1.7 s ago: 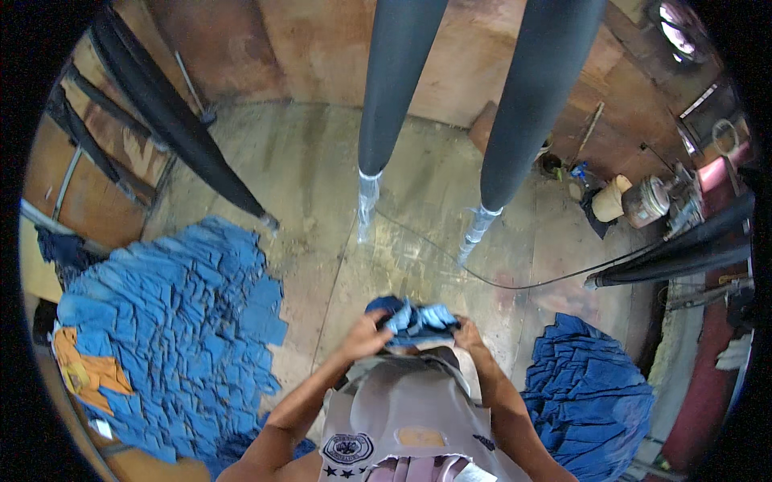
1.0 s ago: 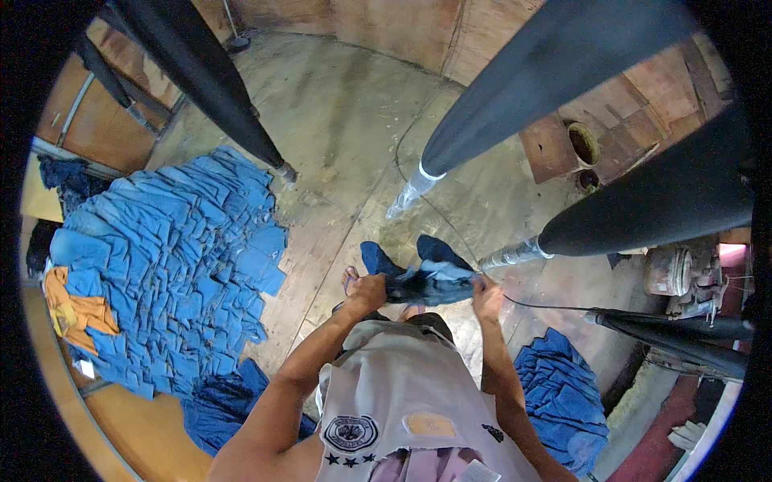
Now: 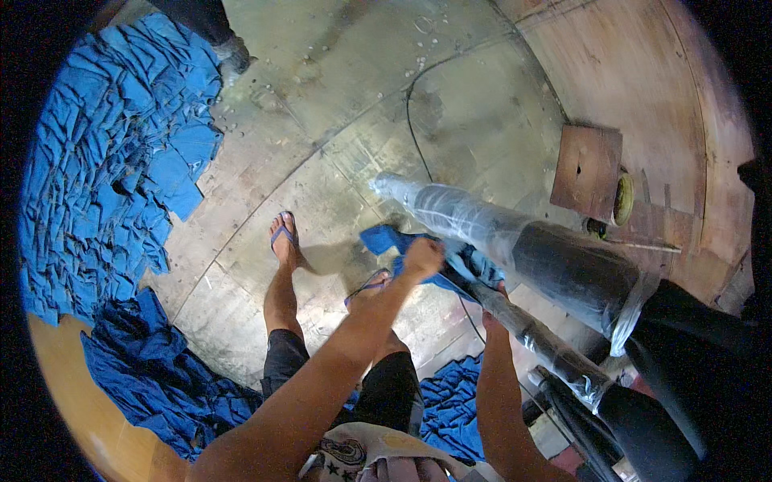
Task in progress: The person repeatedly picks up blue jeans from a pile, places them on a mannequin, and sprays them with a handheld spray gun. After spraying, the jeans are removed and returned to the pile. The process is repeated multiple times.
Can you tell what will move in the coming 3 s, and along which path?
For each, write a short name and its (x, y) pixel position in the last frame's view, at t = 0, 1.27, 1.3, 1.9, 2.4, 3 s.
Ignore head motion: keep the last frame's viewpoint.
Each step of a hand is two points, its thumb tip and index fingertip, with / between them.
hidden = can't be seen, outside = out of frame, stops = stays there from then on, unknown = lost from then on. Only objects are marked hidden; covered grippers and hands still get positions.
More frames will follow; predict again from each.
blue jeans: (444, 265) (665, 445) hidden hidden hidden hidden
right hand: (492, 286)/(489, 287) (693, 435)/(667, 445) unknown

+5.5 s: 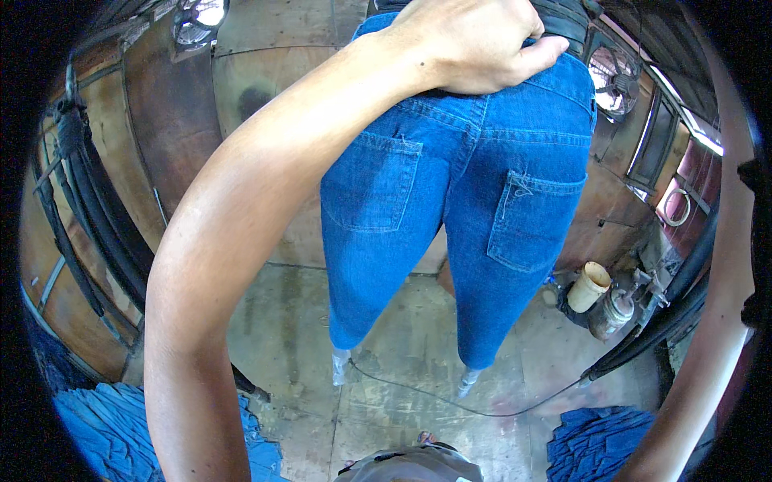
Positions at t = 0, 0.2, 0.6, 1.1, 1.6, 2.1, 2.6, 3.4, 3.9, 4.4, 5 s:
blue jeans: (456, 181) (466, 187) (488, 193) (476, 201) (438, 233) (525, 253) (508, 242) (484, 253) (492, 251) (503, 255) (500, 247)
black inflatable mannequin legs: (458, 163) (472, 167) (496, 173) (488, 184) (445, 209) (525, 239) (504, 232) (483, 245) (500, 236) (506, 233) (503, 227)
metal spray gun with canister: (622, 306) (622, 306) (622, 306) (622, 306) (613, 300) (609, 306) (672, 345) (506, 459) (594, 343) (544, 368) (504, 417)
left hand: (558, 46)/(512, 44) (566, 40)/(518, 46) (581, 26)/(551, 30) outside outside (568, 198)/(535, 166) (531, 207)/(497, 171) (539, 201)/(515, 175) (547, 193)/(516, 180) (535, 218)/(503, 187) (535, 202)/(511, 175)

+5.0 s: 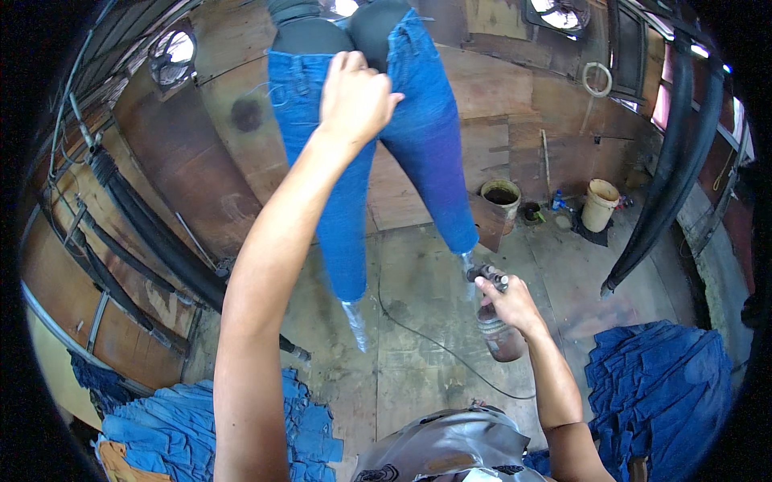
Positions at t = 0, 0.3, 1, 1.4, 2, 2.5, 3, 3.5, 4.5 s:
blue jeans: (386, 133) (366, 146) (366, 162) (380, 154) (365, 126) (359, 138) (357, 124) (358, 127) (361, 146)
black inflatable mannequin legs: (376, 118) (370, 130) (365, 144) (374, 134) (359, 109) (358, 117) (356, 104) (357, 108) (360, 132)
metal spray gun with canister: (497, 313) (479, 236) (488, 246) (489, 343) (510, 240) (514, 181) (471, 158) (466, 232) (416, 275)
left hand: (398, 97)/(376, 88) (342, 36)/(310, 17) (350, 40)/(298, 22) (390, 24)/outside (286, 26)/(269, 6) outside outside outside outside
right hand: (478, 277)/(480, 272) (503, 227)/(491, 193) (513, 244)/(500, 219) (472, 309)/(473, 287) (516, 212)/(509, 213) (525, 170)/(515, 169) (477, 149)/(475, 126) (455, 208)/(450, 189) (412, 256)/(410, 224)

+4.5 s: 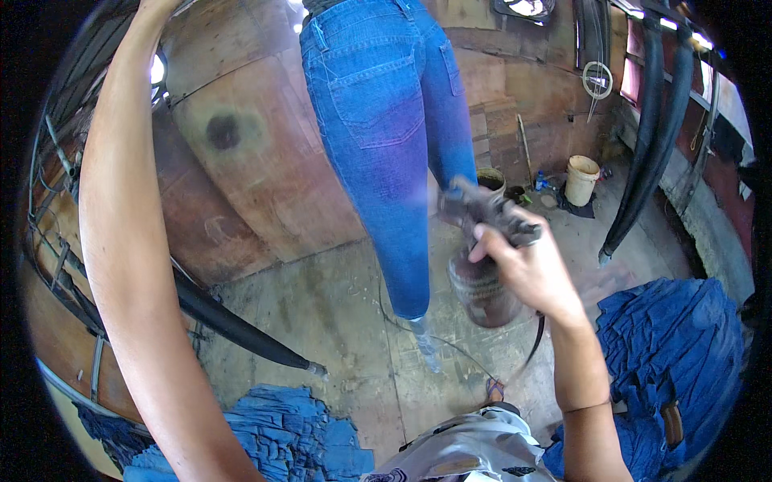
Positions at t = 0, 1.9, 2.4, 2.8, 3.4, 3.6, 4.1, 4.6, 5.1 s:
blue jeans: (392, 133) hidden (380, 107) (378, 108) (417, 114) (428, 108) (445, 114) (445, 114) (405, 124)
black inflatable mannequin legs: (390, 118) hidden (363, 101) (375, 98) (411, 94) (423, 91) (442, 97) (439, 96) (400, 109)
metal spray gun with canister: (482, 253) (550, 159) (560, 165) (580, 157) stops
right hand: (486, 232)/(473, 202) (550, 141)/(544, 146) (570, 150)/(566, 152) (558, 200)/(576, 183) (474, 259)/(492, 236) (477, 260)/(493, 243) (485, 273)/(503, 260) (489, 268)/(506, 247) (483, 255)/(495, 233)

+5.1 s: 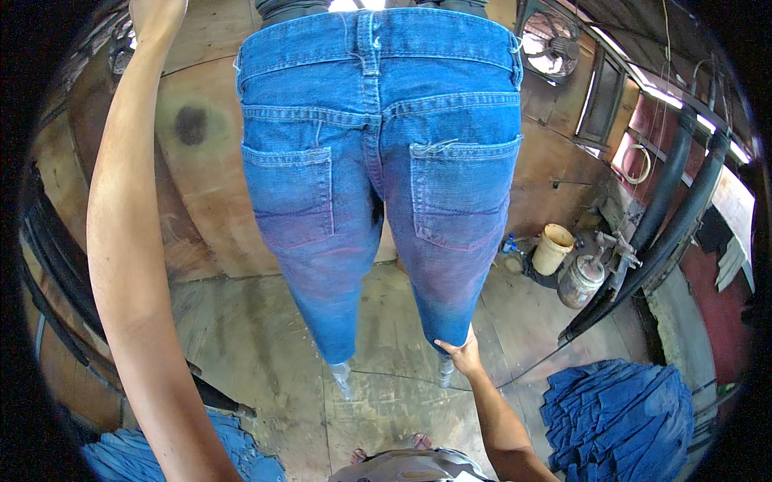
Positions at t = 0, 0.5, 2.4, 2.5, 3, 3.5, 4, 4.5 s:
blue jeans: (380, 175) (373, 157) (413, 183) (407, 183) (429, 233) (497, 355) outside outside
black inflatable mannequin legs: (378, 159) (390, 139) (396, 271) stops
right hand: (436, 342)/(455, 319) (444, 329)/(456, 298) (475, 356)/(469, 359) (473, 356)/(467, 361) (460, 395)/(456, 398) (447, 448)/(456, 441) outside outside

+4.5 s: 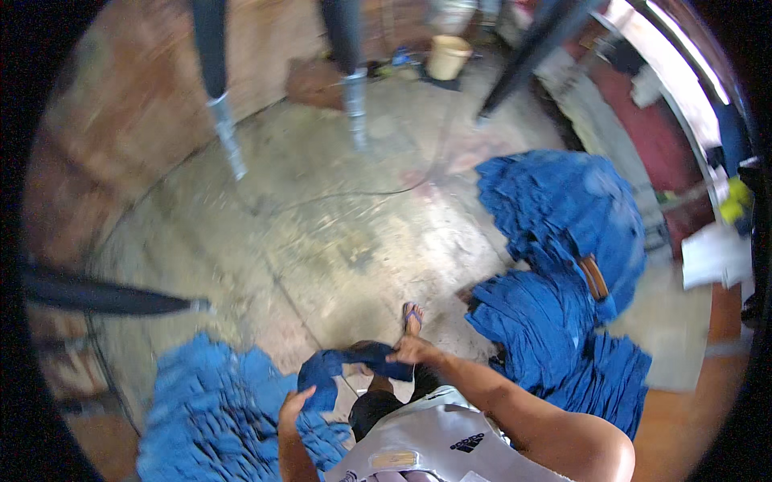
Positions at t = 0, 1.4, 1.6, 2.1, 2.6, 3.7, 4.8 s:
blue jeans: (344, 364) (651, 246) stops
blue jeans: (531, 316) (531, 316) (531, 316) (531, 316) (535, 337) (545, 320) (457, 314)
left hand: (314, 391)/(310, 393) (501, 293)/(488, 299) (378, 372)/(365, 379) (485, 338)/(471, 340) (419, 372)/(409, 374) (532, 362)/(524, 360) (473, 326)/(466, 333)
right hand: (387, 360)/(398, 354) (570, 373)/(568, 375) (468, 435)/(467, 435) (541, 343)/(541, 340) (538, 340)/(535, 341) (571, 327)/(563, 322) (500, 286)/(486, 281)

